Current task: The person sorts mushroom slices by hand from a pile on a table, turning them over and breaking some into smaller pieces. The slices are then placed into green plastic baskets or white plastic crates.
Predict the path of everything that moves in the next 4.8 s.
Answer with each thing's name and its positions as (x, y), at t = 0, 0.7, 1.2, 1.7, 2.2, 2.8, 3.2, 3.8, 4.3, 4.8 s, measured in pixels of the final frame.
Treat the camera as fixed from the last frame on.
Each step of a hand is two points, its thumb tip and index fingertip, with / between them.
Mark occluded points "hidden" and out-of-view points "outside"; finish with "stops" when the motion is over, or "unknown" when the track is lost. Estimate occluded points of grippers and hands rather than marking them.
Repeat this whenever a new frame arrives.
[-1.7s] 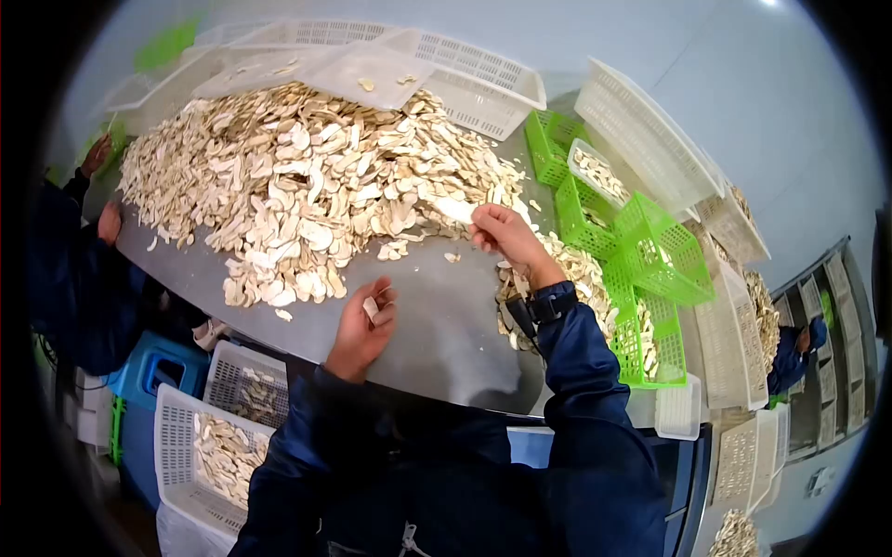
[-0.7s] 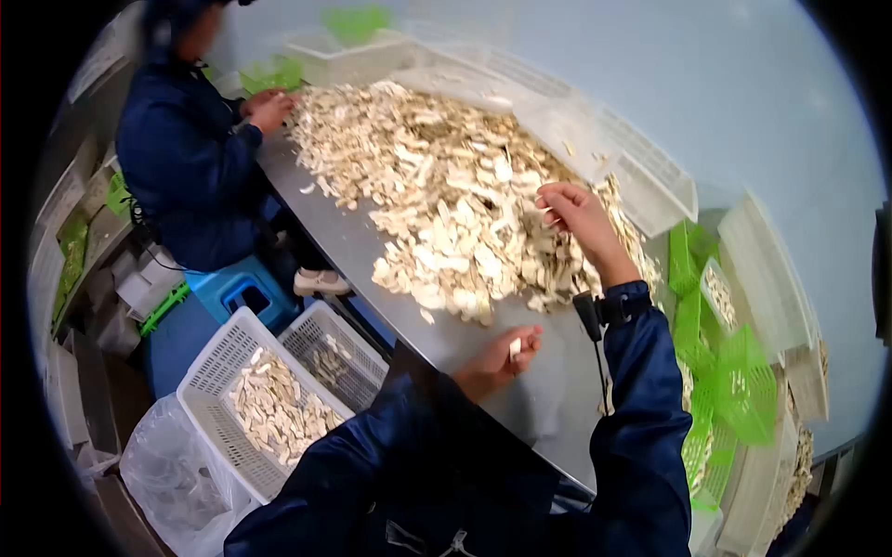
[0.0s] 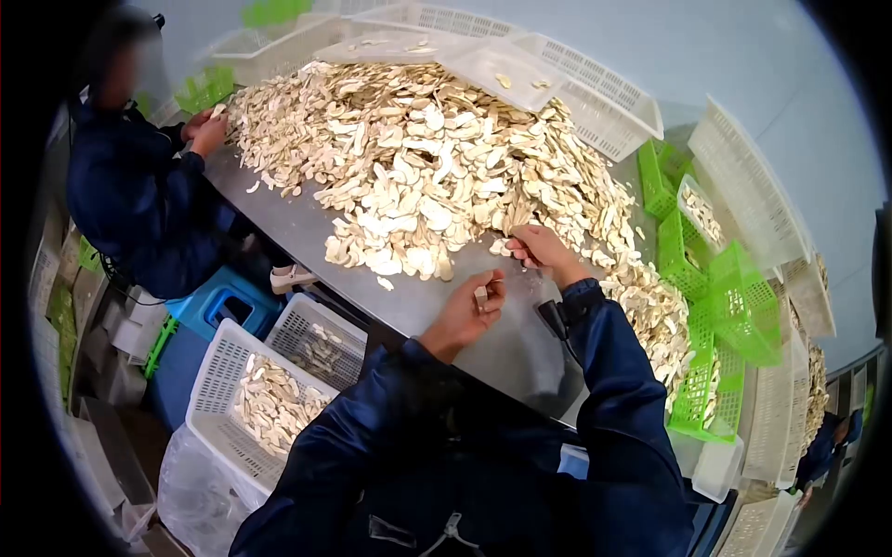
mushroom slice with round cap: (502, 246) (515, 272) (515, 270) (513, 272) (502, 271) (493, 273) (496, 277) (497, 278) (490, 269) (499, 272)
left hand: (487, 276)/(501, 276) (484, 272)/(493, 282) (504, 286)/(512, 291) (504, 288)/(507, 294) (505, 289)/(510, 295) (500, 285)/(502, 296) (504, 288)/(504, 296) (506, 290)/(506, 299) (497, 284)/(498, 291) (498, 286)/(504, 281)
right hand: (515, 230)/(514, 240) (532, 271)/(533, 264) (530, 272)/(526, 256) (520, 292)/(513, 291) (518, 291)/(513, 289) (525, 279)/(521, 286) (514, 291)/(512, 292) (515, 292)/(515, 294) (522, 281)/(514, 294) (515, 288)/(509, 302)

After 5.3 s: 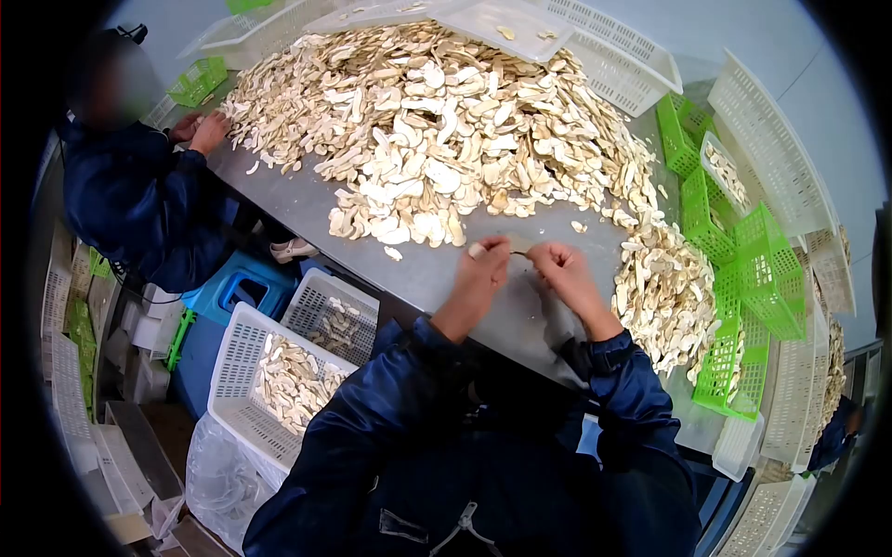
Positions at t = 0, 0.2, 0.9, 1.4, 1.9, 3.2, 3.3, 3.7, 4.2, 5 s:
mushroom slice with round cap: (513, 246) (516, 245) (521, 246) (498, 234) (502, 240) stops
left hand: (504, 248)/(508, 243) (495, 242)/(497, 236) (512, 247)/(518, 249) (500, 239)/(501, 246) (505, 244)/(502, 256) stops
right hand: (533, 256)/(531, 254) (543, 251)/(545, 234) (535, 239)/(523, 242) (526, 257)/(523, 260) (527, 256)/(532, 263) (533, 258)/(534, 258) (530, 257)/(530, 257) (534, 247)/(530, 243) (528, 251)/(531, 258) (537, 253)/(536, 251)

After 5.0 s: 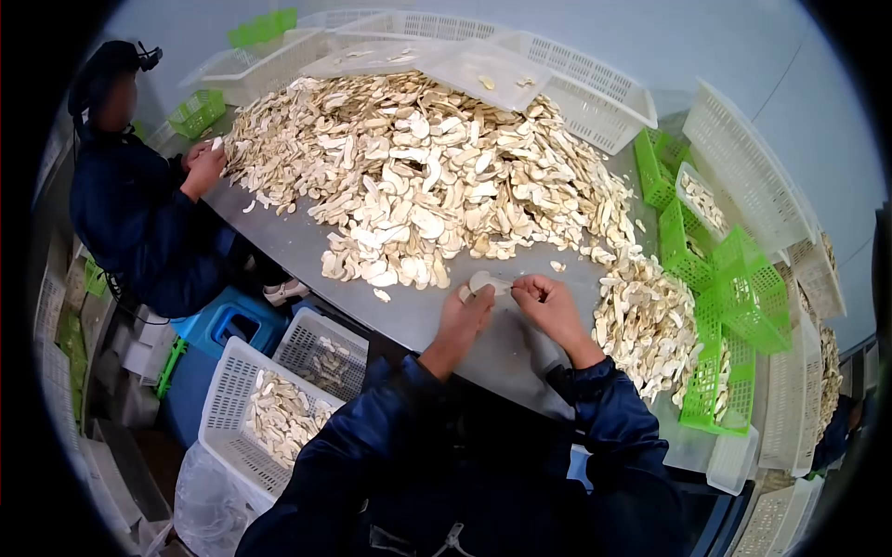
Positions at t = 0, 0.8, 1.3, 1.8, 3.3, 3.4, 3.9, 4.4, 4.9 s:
short mushroom piece: (464, 292) (466, 293) (460, 294) hidden (470, 309) (468, 312) (466, 310) (468, 316) (467, 322)
mushroom slice with round cap: (484, 283) (488, 284) (479, 285) (475, 284) (464, 275) (463, 276) (461, 274) (458, 278) (455, 286)
thin beige mushroom slice: hidden hidden hidden hidden (532, 226) (533, 228) (472, 294) (473, 308) (469, 314)
left hand: (490, 287)/(488, 298) (492, 287)/(492, 294) (490, 287)/(490, 284) (484, 290)/(488, 284) (471, 277)/(484, 268) (468, 279)/(481, 270) (465, 276)/(476, 263) (470, 282)/(482, 277) (474, 288)/(479, 284)
right hand: (516, 292)/(515, 290) (520, 293)/(521, 295) (507, 298)/(508, 304) (527, 243)/(527, 228) (532, 250)/(534, 241) (533, 243)/(541, 233) (520, 265)/(511, 264) (438, 447)/(426, 428) (429, 450)/(420, 438)

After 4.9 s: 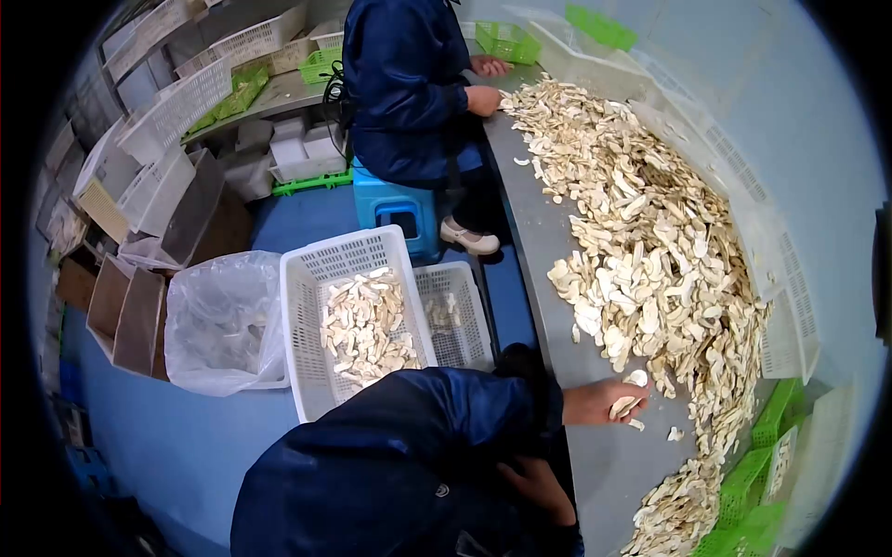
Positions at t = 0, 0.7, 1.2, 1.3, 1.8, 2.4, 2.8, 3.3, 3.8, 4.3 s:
short mushroom piece: (617, 409) (618, 415) (615, 418) (612, 408) (581, 348) (486, 368) (485, 364) (484, 359) (483, 354) (435, 327)
mushroom slice with round cap: (636, 379) (637, 387) (641, 395) (638, 385) (607, 321) (496, 349) (501, 351) (496, 344) (489, 333) (449, 319)
left hand: (646, 393)/(650, 393) (646, 411)/(653, 398) (644, 420)/(650, 409) (641, 412)/(647, 401) (610, 342)/(620, 331) (498, 364)/(505, 362) (512, 381)/(509, 383) (513, 375)/(510, 381) (499, 343)/(500, 345) (439, 304)/(460, 312)
right hand: (499, 468)/(498, 453) (507, 470)/(502, 458) (529, 451)/(527, 442) (525, 446)/(525, 436) (522, 423)/(526, 409) (527, 423)/(531, 408) (520, 425)/(523, 406) (527, 426)/(529, 406) (520, 434)/(524, 414) (525, 442)/(529, 423)

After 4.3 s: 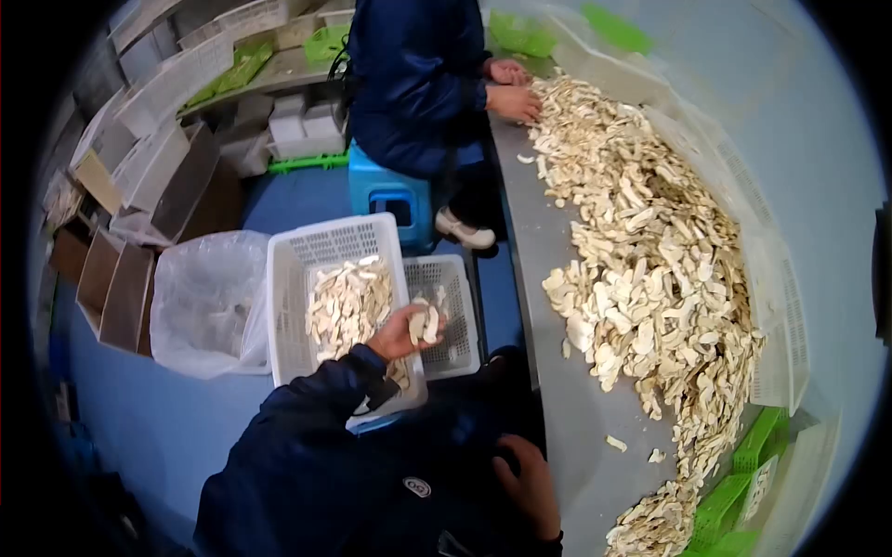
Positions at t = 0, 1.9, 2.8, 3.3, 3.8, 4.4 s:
small pale mushroom slice: hidden hidden (675, 447) (669, 471) (658, 481) (652, 472)
left hand: (423, 305)/(445, 315) (674, 401)/(687, 403) (677, 447)/(679, 442) (671, 428)/(683, 417) (656, 449)/(670, 445) (646, 444)/(657, 444)
right hand: (499, 461)/(505, 441) (656, 449)/(658, 441) (673, 457)/(665, 443) (678, 474)/(674, 466) (679, 470)/(675, 460) (646, 475)/(654, 470)

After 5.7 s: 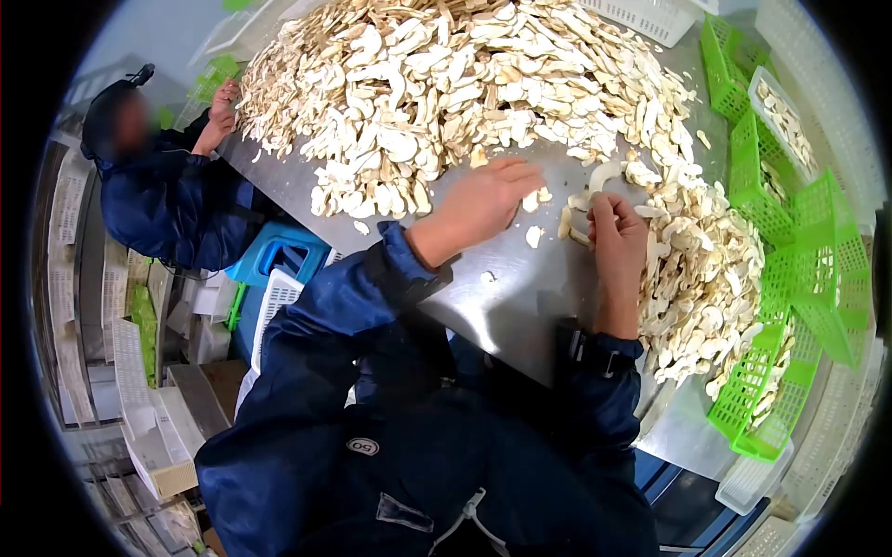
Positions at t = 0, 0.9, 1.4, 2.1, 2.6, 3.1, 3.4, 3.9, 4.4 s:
oblong white mushroom slice: (531, 201) (523, 192) (520, 192) (526, 198) (547, 214) (590, 222) (613, 227) (608, 226) (602, 226)
left hand: (519, 198)/(533, 188) (530, 206)/(531, 181) (520, 200)/(526, 182) (524, 209)/(528, 183) (532, 236)/(534, 194) (522, 212)/(533, 200) (555, 200)/(569, 188) (544, 208)/(549, 190) (474, 346)/(461, 290)
right hand: (598, 197)/(590, 201) (544, 222)/(543, 221) (566, 209)/(561, 218) (546, 221)/(541, 224) (557, 209)/(556, 192) (621, 195)/(613, 189) (627, 196)/(610, 191) (561, 203)/(556, 204) (625, 197)/(611, 190)

